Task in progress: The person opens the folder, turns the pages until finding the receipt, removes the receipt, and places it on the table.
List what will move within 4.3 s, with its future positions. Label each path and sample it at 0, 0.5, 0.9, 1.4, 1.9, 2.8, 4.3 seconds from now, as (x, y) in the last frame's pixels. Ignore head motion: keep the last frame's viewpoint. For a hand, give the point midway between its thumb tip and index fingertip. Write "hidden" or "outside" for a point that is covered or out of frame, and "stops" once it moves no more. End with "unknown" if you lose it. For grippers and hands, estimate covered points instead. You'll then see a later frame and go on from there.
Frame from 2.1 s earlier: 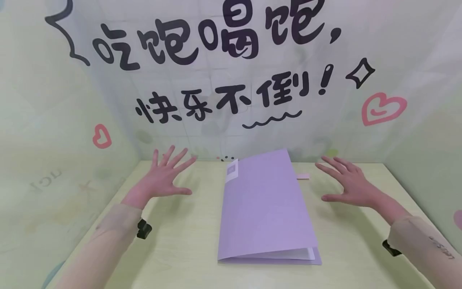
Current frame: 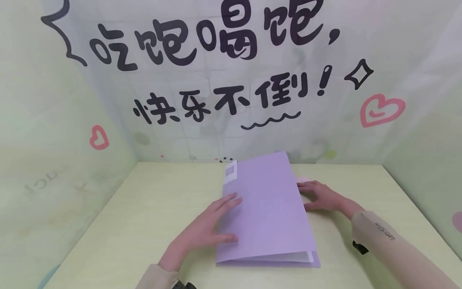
purple folder: (264, 213) (264, 213) (264, 212) (259, 210) (244, 213) (222, 212) (225, 216)
left hand: (233, 219) (251, 231) (265, 242) (244, 237) (205, 230) (136, 214) (143, 237)

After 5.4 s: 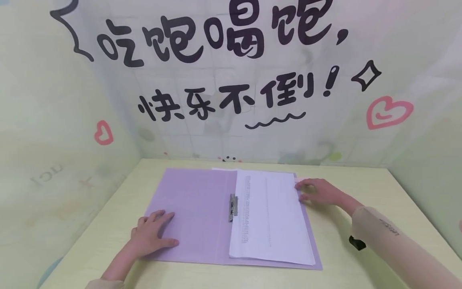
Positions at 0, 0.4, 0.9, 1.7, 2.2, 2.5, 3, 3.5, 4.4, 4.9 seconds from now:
white printed sheet: (270, 215) (270, 215) (270, 215) (268, 216) (269, 214) (268, 213) (268, 208) (262, 204) (241, 201) (226, 199)
right hand: (290, 192) (284, 178) (284, 179) (283, 179) (286, 171) (285, 173) (281, 158) (264, 148) (235, 143) (219, 147)

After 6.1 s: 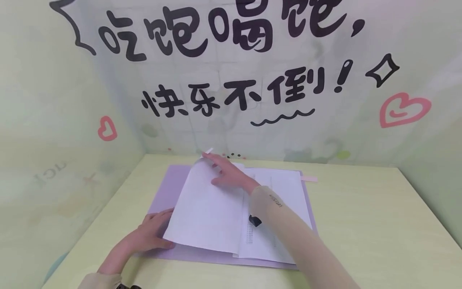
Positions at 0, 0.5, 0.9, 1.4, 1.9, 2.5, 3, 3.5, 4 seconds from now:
left hand: (170, 229) (169, 230) (167, 223) (174, 222) (181, 229) stops
right hand: (201, 167) (198, 177) (198, 180) (197, 184) (199, 188) (200, 187) (218, 171) (264, 164) (288, 172)

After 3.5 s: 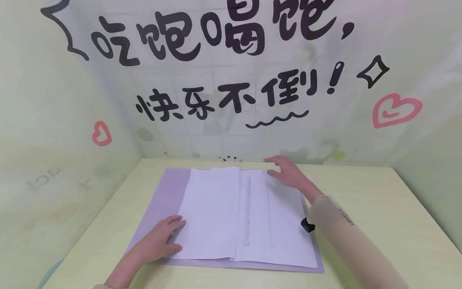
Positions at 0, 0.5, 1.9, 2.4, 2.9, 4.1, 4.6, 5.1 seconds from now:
right hand: (259, 166) (284, 174) (286, 180) (286, 181) (286, 181) (287, 172) (286, 165) (282, 158)

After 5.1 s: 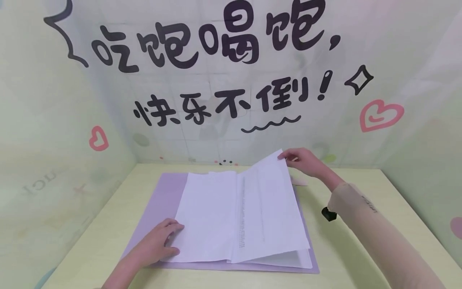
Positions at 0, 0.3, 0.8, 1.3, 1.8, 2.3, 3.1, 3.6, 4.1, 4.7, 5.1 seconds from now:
white printed sheet: (269, 210) (266, 207) (257, 205) (245, 203) (231, 204) (215, 206) (199, 216) (201, 217) (206, 216) stops
left hand: (176, 239) (176, 239) (176, 240) (177, 239) (175, 239) (174, 237) (169, 237) (170, 229) (171, 241) stops
right hand: (276, 160) (268, 154) (255, 147) (239, 144) (221, 145) (206, 150) (184, 172) (186, 183) (187, 180) (236, 164) (273, 171)

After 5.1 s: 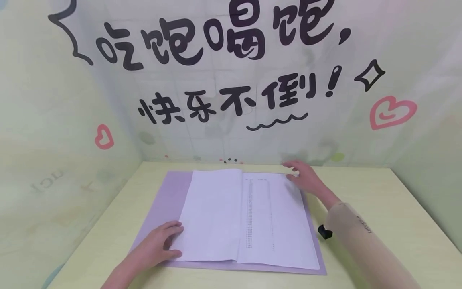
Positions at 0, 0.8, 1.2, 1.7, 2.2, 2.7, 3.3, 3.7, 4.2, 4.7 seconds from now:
white printed sheet: (275, 219) (275, 219) (275, 219) (275, 218) (275, 219) (275, 219) (275, 213) (265, 209) (251, 206) (232, 205)
right hand: (279, 170) (288, 182) (288, 183) (287, 183) (288, 180) (288, 178) (281, 157) (266, 148) (240, 143) (214, 145)

